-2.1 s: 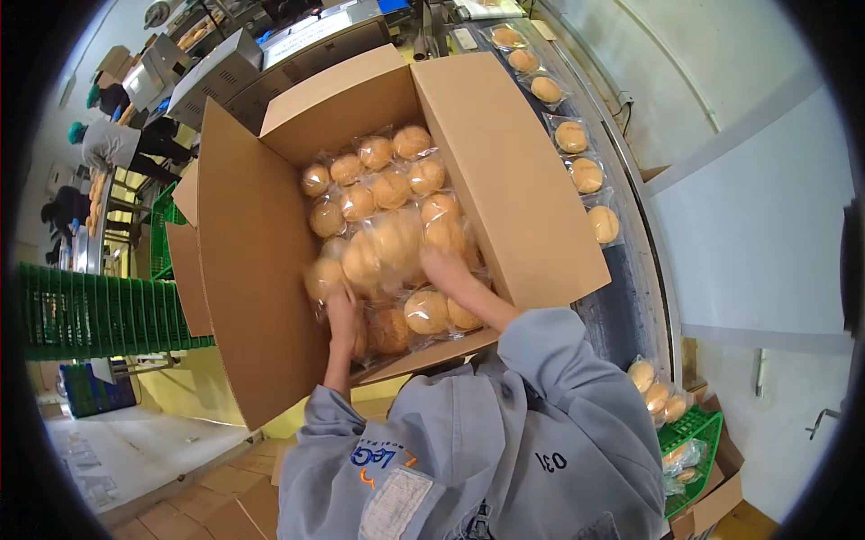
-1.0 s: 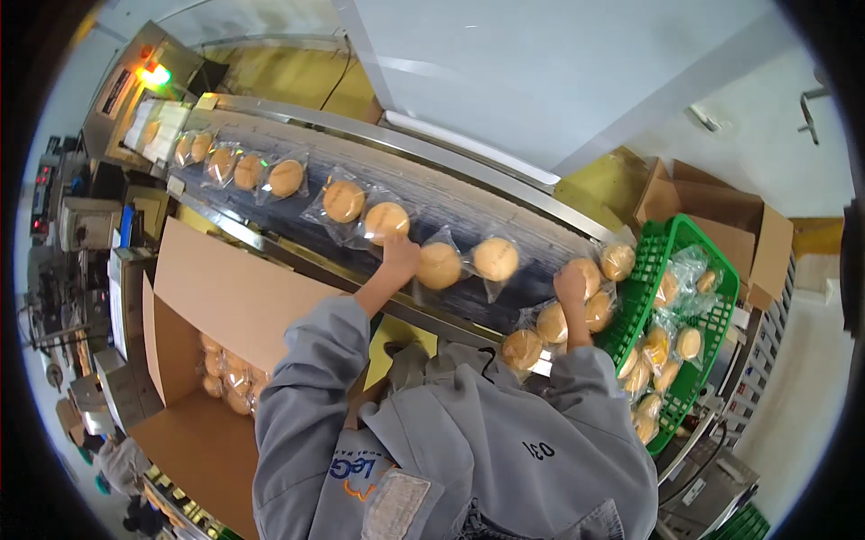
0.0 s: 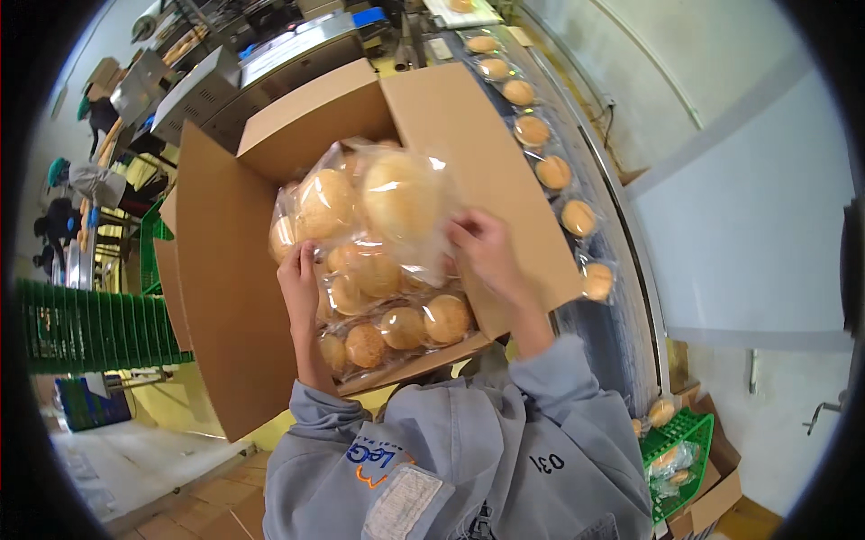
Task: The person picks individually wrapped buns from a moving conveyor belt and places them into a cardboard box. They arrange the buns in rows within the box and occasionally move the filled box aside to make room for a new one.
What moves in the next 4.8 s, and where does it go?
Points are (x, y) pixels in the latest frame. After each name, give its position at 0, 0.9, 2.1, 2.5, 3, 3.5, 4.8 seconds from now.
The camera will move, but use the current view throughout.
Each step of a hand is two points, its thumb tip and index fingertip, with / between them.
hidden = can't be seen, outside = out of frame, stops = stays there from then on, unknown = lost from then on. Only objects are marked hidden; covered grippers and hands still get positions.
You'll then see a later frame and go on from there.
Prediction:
pair of wrapped buns: (308, 216) hidden (315, 254) (315, 254) hidden hidden hidden
pair of wrapped buns: (399, 196) hidden (386, 225) (386, 225) hidden hidden hidden
pair of wrapped buns: hidden (590, 204) (502, 157) (298, 201) (327, 202) stops
pair of wrapped buns: hidden (598, 354) (589, 192) (388, 170) (385, 193) stops
pair of wrapped buns: hidden hidden hidden hidden (594, 243) (595, 281) (494, 170)
left hand: (312, 244)/(319, 245) (578, 217)/(584, 208) (449, 168)/(456, 175) (300, 217)/(302, 220) (446, 220)/(443, 196) (605, 283)/(614, 277) (514, 186)/(516, 181)
right hand: (449, 226)/(447, 231) (597, 330)/(604, 329) (589, 220)/(580, 227) (372, 185)/(375, 184) (497, 311)/(502, 293) (585, 387)/(621, 388) (589, 333)/(589, 333)

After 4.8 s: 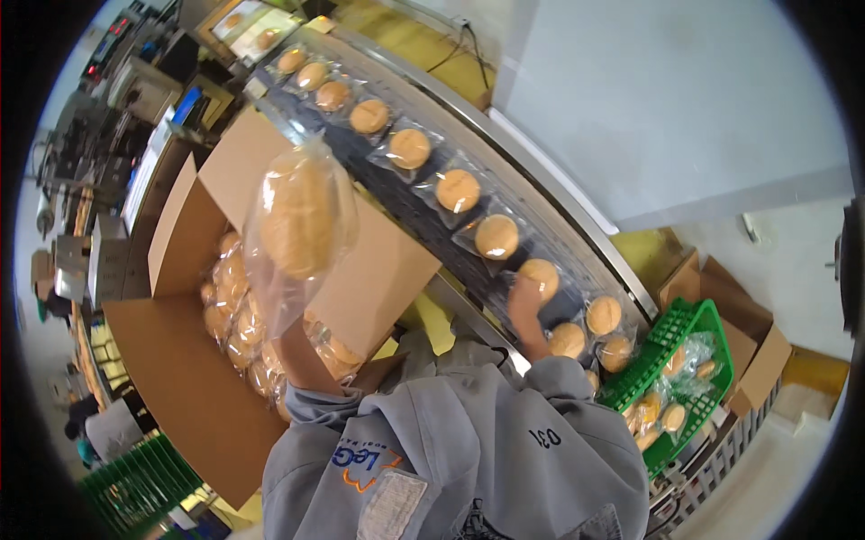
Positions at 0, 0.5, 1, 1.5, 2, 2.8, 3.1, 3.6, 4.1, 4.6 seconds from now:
pair of wrapped buns: (297, 216) (177, 322) (207, 283) (182, 268) stops
pair of wrapped buns: (538, 279) (483, 183) (245, 226) (208, 219) stops
pair of wrapped buns: hidden hidden hidden hidden hidden (356, 114) (246, 192) (238, 384) hidden hidden
pair of wrapped buns: hidden hidden hidden hidden (503, 241) (472, 192) (307, 164) (265, 331) (166, 276) (166, 276)
left hand: (285, 247)/(294, 234) (174, 358)/(177, 352) (205, 300)/(203, 297) (267, 191)/(254, 175) (414, 169)/(413, 167) (314, 103)/(317, 109) (154, 228)/(166, 226) (221, 406)/(226, 405) (203, 284)/(209, 262) (434, 280)/(433, 267)
right hand: (517, 283)/(519, 283) (468, 233)/(468, 234) (239, 245)/(234, 240) (429, 227)/(438, 211) (468, 253)/(493, 251) (479, 209)/(487, 221) (284, 197)/(282, 202) (236, 371)/(252, 357) (416, 236)/(436, 195) (624, 434)/(668, 446)

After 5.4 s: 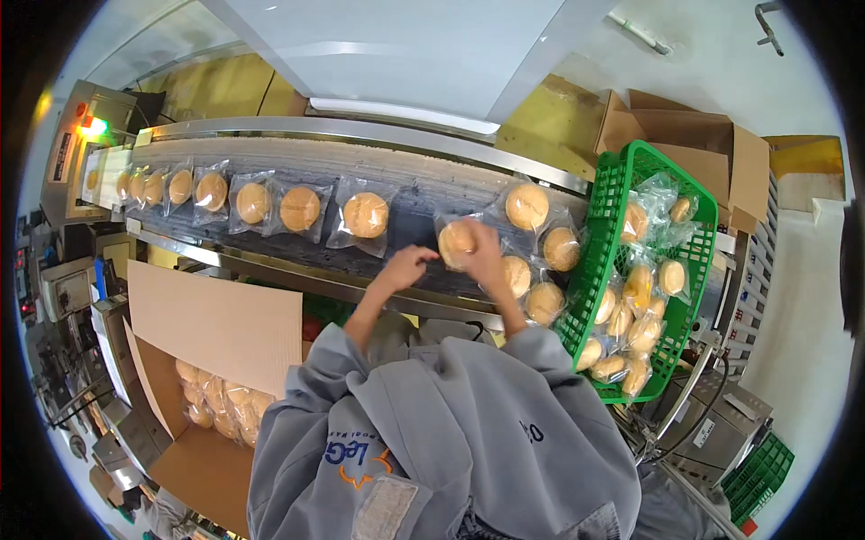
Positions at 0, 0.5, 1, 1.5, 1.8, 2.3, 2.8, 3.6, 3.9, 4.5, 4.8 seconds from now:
pair of wrapped buns: (277, 207) (277, 207) (299, 216) (175, 230) (93, 459) (174, 496) hidden hidden hidden (157, 495) (157, 495)
pair of wrapped buns: hidden hidden (411, 215) (336, 224) (81, 379) (149, 449) hidden hidden hidden (131, 446) (131, 446)
pair of wrapped buns: hidden hidden hidden hidden hidden hidden hidden (161, 254) (111, 313) (152, 476) (144, 472)
pair of wrapped buns: hidden hidden hidden hidden hidden hidden hidden (305, 290) (218, 283) (127, 424) (120, 424)
left hand: (422, 264)/(430, 251) (296, 239)/(281, 220) (305, 231)/(303, 229) (182, 256)/(197, 256) (120, 478)/(123, 471) (195, 504)/(194, 500) (137, 319)/(135, 300) (178, 286)/(178, 282) (119, 334)/(122, 323) (161, 483)/(164, 482) (159, 484)/(150, 484)
right hand: (460, 257)/(475, 220) (527, 237)/(536, 196) (428, 245)/(428, 226) (327, 221)/(336, 225) (118, 388)/(117, 384) (184, 461)/(183, 451) (334, 342)/(349, 310) (307, 313)/(325, 302) (243, 284)/(259, 288) (136, 431)/(134, 427) (138, 451)/(133, 442)

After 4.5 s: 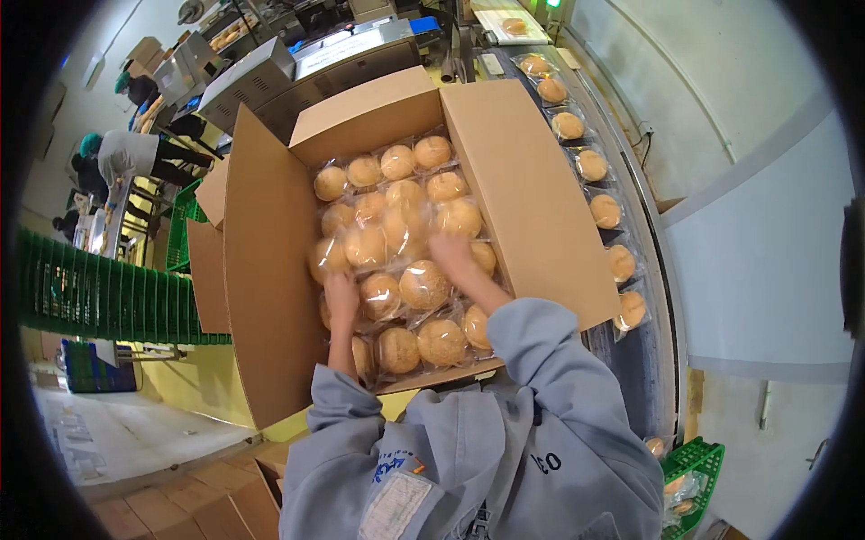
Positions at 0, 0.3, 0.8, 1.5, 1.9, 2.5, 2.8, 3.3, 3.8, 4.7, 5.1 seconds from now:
cardboard box filled with buns: (403, 243) (403, 243) (403, 243) (403, 243) (403, 243) (403, 243) (385, 245) (393, 243) (380, 188) (350, 155) (350, 155)
pair of wrapped buns: (346, 254) (343, 237) (343, 237) (343, 237) (343, 237) (343, 237) (343, 237) hidden hidden hidden hidden
pair of wrapped buns: (432, 225) (422, 209) (422, 209) (422, 209) (422, 209) (422, 209) (422, 209) hidden hidden hidden hidden
pair of wrapped buns: hidden hidden (640, 280) (619, 305) (553, 238) (357, 192) (334, 167) stops
pair of wrapped buns: hidden hidden hidden (657, 383) (651, 215) (400, 164) (398, 168) hidden hidden hidden hidden
pair of wrapped buns: hidden hidden hidden hidden hidden hidden hidden hidden hidden (613, 205) (356, 37)
pair of wrapped buns: hidden hidden hidden hidden hidden hidden hidden hidden (638, 327) (645, 301) (504, 60)
left hand: (347, 272)/(346, 272) (366, 285)/(352, 265) (615, 297)/(622, 283) (624, 308)/(623, 306) (508, 208)/(515, 216) (331, 220)/(325, 212) (329, 371)/(307, 374) (311, 458)/(310, 414) (397, 188)/(385, 183) (605, 222)/(602, 222) (336, 68)/(344, 80)
right hand: (434, 245)/(436, 240) (459, 286)/(459, 271) (633, 388)/(644, 388) (635, 389)/(632, 397) (643, 263)/(635, 264) (417, 199)/(422, 187) (511, 281)/(524, 249) (503, 290)/(511, 256) (609, 339)/(620, 331) (643, 314)/(643, 322) (513, 71)/(508, 78)

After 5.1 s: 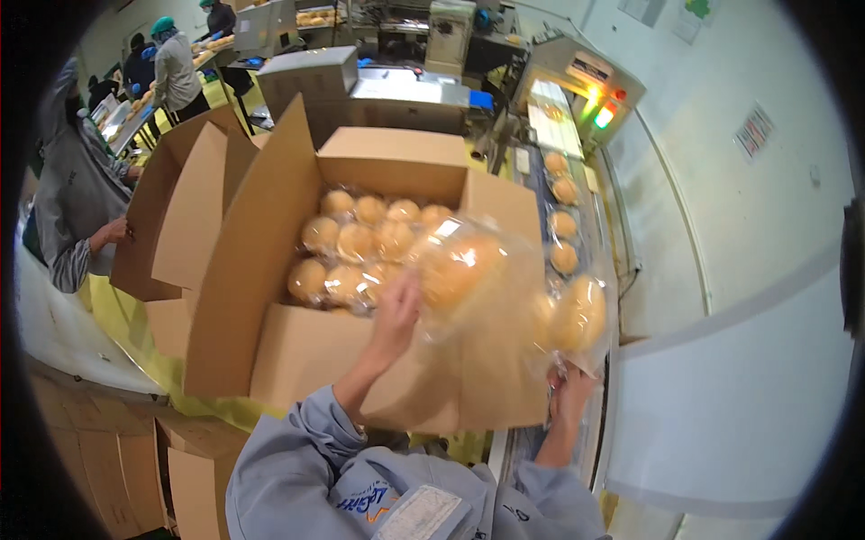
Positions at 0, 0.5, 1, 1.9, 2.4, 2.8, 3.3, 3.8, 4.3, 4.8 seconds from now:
cardboard box filled with buns: (372, 277) (372, 277) (356, 285) (339, 338) (161, 509) (154, 530) (164, 520) (142, 506) (166, 493) (140, 482)
empty cardboard box: hidden (193, 232) (193, 232) (193, 232) (193, 232) (193, 232) (193, 232) (193, 232) (246, 230) (225, 210)
pair of wrapped buns: (457, 267) (332, 186) (289, 197) hidden hidden hidden hidden hidden hidden hidden
pair of wrapped buns: (568, 317) (417, 206) (421, 208) hidden hidden hidden hidden hidden hidden hidden
left hand: (417, 282)/(418, 294) (337, 217)/(330, 202) (207, 300)/(208, 263) (255, 374)/(255, 369) unknown
right hand: (570, 355)/(562, 359) (414, 204)/(426, 194) (474, 149)/(472, 148) (487, 273)/(491, 261) (229, 427)/(236, 375) (99, 437)/(105, 431) (122, 465)/(122, 460) (134, 497)/(136, 494) (166, 343)/(158, 327) (160, 264)/(157, 251)

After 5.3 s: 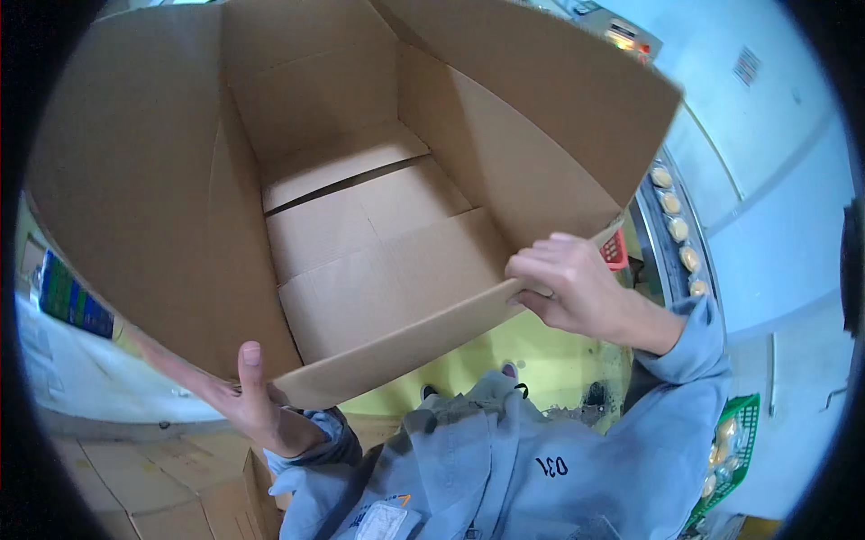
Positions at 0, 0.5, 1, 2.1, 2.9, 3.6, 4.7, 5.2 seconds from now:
empty cardboard box: (351, 202) (540, 171) (548, 139) (533, 160) (523, 118) stops
pair of wrapped buns: hidden hidden hidden (672, 225) (690, 190) (494, 144) hidden hidden
pair of wrapped buns: hidden hidden hidden hidden (685, 266) (549, 144) hidden hidden
wrapped bun: hidden hidden hidden hidden hidden hidden (783, 320) (761, 293)
wrapped bun: hidden hidden hidden hidden hidden hidden (715, 257) (690, 221)
left hand: (241, 362)/(160, 327) (465, 269)/(458, 247) (486, 143)/(482, 121) (511, 131)/(502, 131) (678, 181)/(672, 186) (497, 163)/(490, 169) (664, 208)/(662, 204) (646, 174)/(641, 173)
right hand: (526, 296)/(522, 277) (579, 287)/(576, 277) (615, 181)/(619, 148) (667, 244)/(673, 246) (672, 252)/(671, 263) (552, 155)/(552, 163) (774, 333)/(789, 342) (679, 209)/(687, 210)

